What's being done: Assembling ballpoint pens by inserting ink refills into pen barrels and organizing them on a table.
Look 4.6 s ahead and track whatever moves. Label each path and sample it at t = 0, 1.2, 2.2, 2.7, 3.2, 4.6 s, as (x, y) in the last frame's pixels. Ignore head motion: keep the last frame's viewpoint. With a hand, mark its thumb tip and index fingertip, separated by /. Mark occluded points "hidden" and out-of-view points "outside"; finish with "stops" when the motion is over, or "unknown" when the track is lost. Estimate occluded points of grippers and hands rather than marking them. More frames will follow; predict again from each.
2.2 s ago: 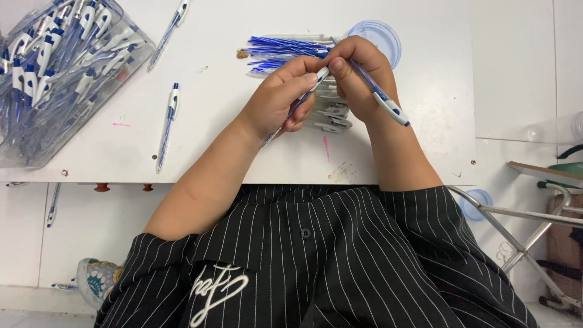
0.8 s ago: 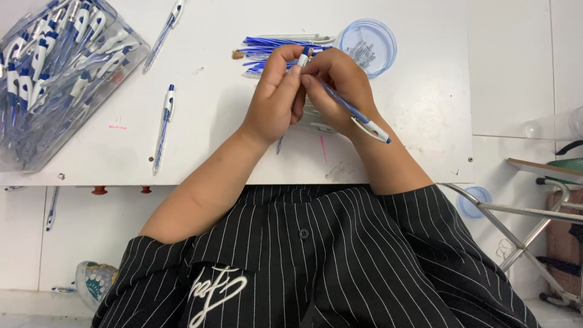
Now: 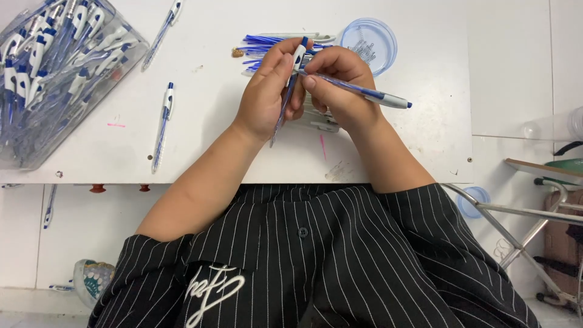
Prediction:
blue and white ballpoint pen: (356, 88) (369, 86) (357, 88) (364, 83) (376, 67) (426, 58)
clear pen with white clip: (288, 94) (283, 92) (286, 100) (295, 106) (290, 101) (378, 35)
dark blue pen plunger: (304, 42) (295, 38) (311, 36) (330, 51) (352, 48) hidden
left hand: (289, 53)/(311, 44) (287, 60)/(298, 42) (297, 65)/(311, 49) (311, 80)/(327, 61) (293, 67)/(302, 57) (296, 65)/(304, 65)
right hand: (308, 80)/(309, 71) (338, 60)/(320, 53) (317, 66)/(304, 57) (329, 49)/(318, 45) (342, 54)/(348, 40) (412, 11)/(386, 29)

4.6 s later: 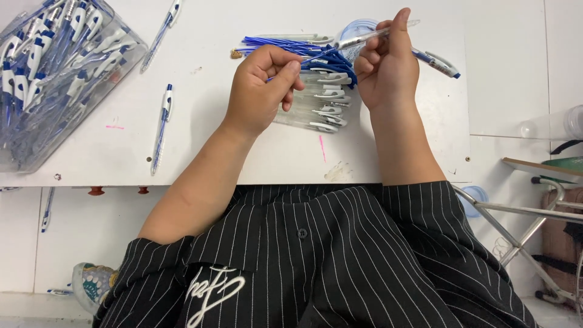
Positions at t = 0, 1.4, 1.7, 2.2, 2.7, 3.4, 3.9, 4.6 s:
blue and white ballpoint pen: (423, 56) (386, 56) (332, 102) (321, 97) (337, 95) (380, 77) (375, 87) (366, 88)
clear pen with white clip: (375, 35) (379, 36) (297, 61) (283, 64) (283, 66) hidden hidden hidden
clear pen with white clip: (161, 129) (161, 129) (161, 129) (161, 117) (160, 104) (319, 76) (299, 63) (301, 68)
dark blue pen plunger: (169, 87) (169, 87) (169, 87) (170, 88) (171, 88) (351, 30) (315, 9) (318, 19)
blue ink refill: (302, 63) (277, 44) (286, 50) hidden hidden hidden hidden hidden
left hand: (295, 64)/(302, 65) (268, 43)/(273, 44) (273, 48)/(276, 51) (208, 56)/(198, 41) (171, 96)/(168, 90) (320, 70)/(324, 63) (309, 64)/(317, 41) (309, 75)/(317, 51)
right hand: (409, 10)/(383, 28) (364, 40)/(378, 51) (300, 91)/(309, 71) (294, 95)/(301, 70) (311, 72)/(320, 63) (343, 45)/(327, 42) (330, 68)/(321, 53) (325, 66)/(315, 58)

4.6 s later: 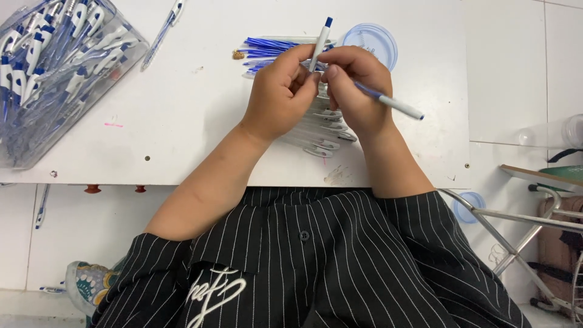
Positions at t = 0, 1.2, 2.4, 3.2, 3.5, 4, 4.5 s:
blue and white ballpoint pen: (372, 92) (394, 75) (403, 52) (359, 85) (389, 77) (438, 60) (401, 69)
clear pen with white clip: (310, 71) (298, 93) (298, 90) (306, 86) (363, 50) (401, 39) (366, 53)
dark blue pen plunger: (328, 22) (327, 28) (375, 49) hidden hidden hidden hidden
blue ink refill: hidden hidden hidden hidden hidden (335, 68) (320, 66)
left hand: (315, 77)/(324, 54) (311, 83)/(323, 35) (309, 83)/(323, 43) (275, 36)/(281, 45) (314, 62)/(311, 66) (317, 76)/(327, 74) (314, 68)/(323, 65)
right hand: (331, 69)/(322, 61) (351, 49)/(329, 44) (369, 34)/(371, 30) (316, 76)/(323, 42) (363, 44)/(346, 44) (438, 13)/(402, 35) (348, 42)/(351, 55)

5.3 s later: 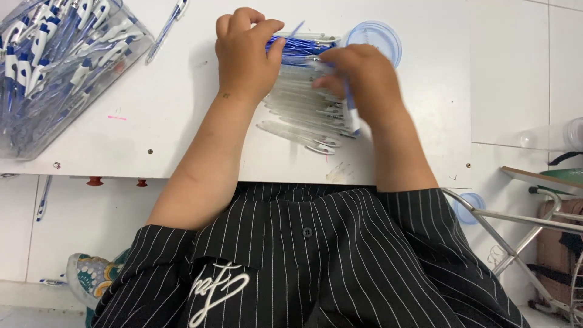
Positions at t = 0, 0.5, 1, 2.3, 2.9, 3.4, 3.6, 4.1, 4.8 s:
blue and white ballpoint pen: (349, 95) (317, 97) (349, 85) (377, 77) (375, 78) (382, 101) (382, 78) (362, 74) (374, 92)
clear pen with white clip: (305, 64) (285, 71) hidden hidden hidden hidden hidden hidden hidden
clear pen with white clip: (167, 28) (160, 36) hidden (304, 92) (298, 87) (298, 86) (302, 94) (280, 76) (340, 58)
dark blue pen plunger: hidden hidden hidden hidden (329, 26) (326, 25) (345, 43) (345, 48) hidden
left hand: (279, 39)/(281, 25) (182, 32)/(194, 11) outside/(197, 6) (308, 89)/(334, 59) (303, 76)/(319, 37) (304, 75)/(319, 31) (312, 85)/(334, 48) (281, 37)/(292, 30) (300, 41)/(295, 49)
right hand: (314, 84)/(322, 56) (288, 91)/(298, 65) (320, 54)/(327, 42) (336, 46)/(323, 48) (340, 50)/(321, 35) (368, 59)/(339, 39) (349, 39)/(336, 32) (344, 55)/(343, 43) (328, 60)/(325, 50)

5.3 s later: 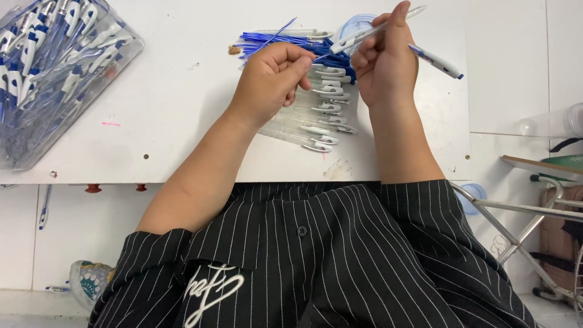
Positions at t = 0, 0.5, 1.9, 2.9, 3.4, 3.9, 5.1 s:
blue and white ballpoint pen: (422, 54) (455, 54) (326, 95) (373, 87) (376, 74) (390, 71) (393, 93)
clear pen with white clip: (376, 29) (411, 21) hidden hidden hidden hidden hidden
clear pen with white clip: hidden hidden hidden (279, 27) (311, 58) (307, 79) (302, 80)
dark blue pen plunger: hidden hidden hidden hidden (330, 10) (337, 32) (337, 15)
blue ink refill: (310, 62) (297, 51) hidden hidden hidden hidden hidden
left hand: (309, 60)/(315, 61) (296, 50)/(302, 51) outside (279, 9)/outside (308, 44)/(326, 23) (311, 70)/(337, 33) (313, 65)/(332, 28)
right hand: (409, 3)/(378, 24) (444, 1)/(415, 19) (295, 82)/(305, 65) (334, 53)/(318, 46) (327, 57)/(323, 51) (356, 30)/(341, 15) (378, 52)/(343, 34)

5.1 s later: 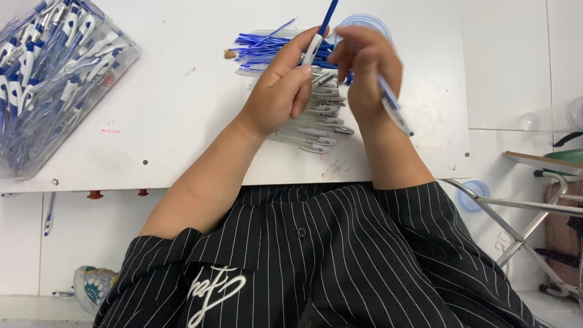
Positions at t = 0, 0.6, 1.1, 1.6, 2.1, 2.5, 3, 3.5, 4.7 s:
blue and white ballpoint pen: (387, 93) (415, 58) (382, 82) (416, 61) (431, 36) (437, 32) (414, 30) (349, 94) (325, 111)
clear pen with white clip: (297, 82) (291, 75) (288, 68) (337, 35) (368, 19) (388, 25) (383, 14) (297, 58) hidden
dark blue pen plunger: (328, 16) (364, 65) (354, 100) (354, 100) (354, 100) (354, 100) (354, 100) hidden hidden
blue ink refill: hidden hidden hidden (293, 78) (318, 59) (298, 51) (283, 44) (274, 32) hidden
left hand: (307, 67)/(325, 29) (297, 63)/(315, 28) (279, 39)/(281, 24) (303, 47)/(311, 50) (313, 61)/(317, 66) (300, 53)/(303, 58) (288, 43)/(291, 46) (272, 28)/(274, 27) (41, 24)/(15, 11)
right hand: (371, 52)/(336, 35) (366, 42)/(369, 39) (353, 67)/(362, 61) (366, 7)/(359, 17) outside/(384, 9) (393, 9)/(388, 14) (371, 18)/(378, 35) (303, 64)/(310, 61) (301, 98)/(303, 74)

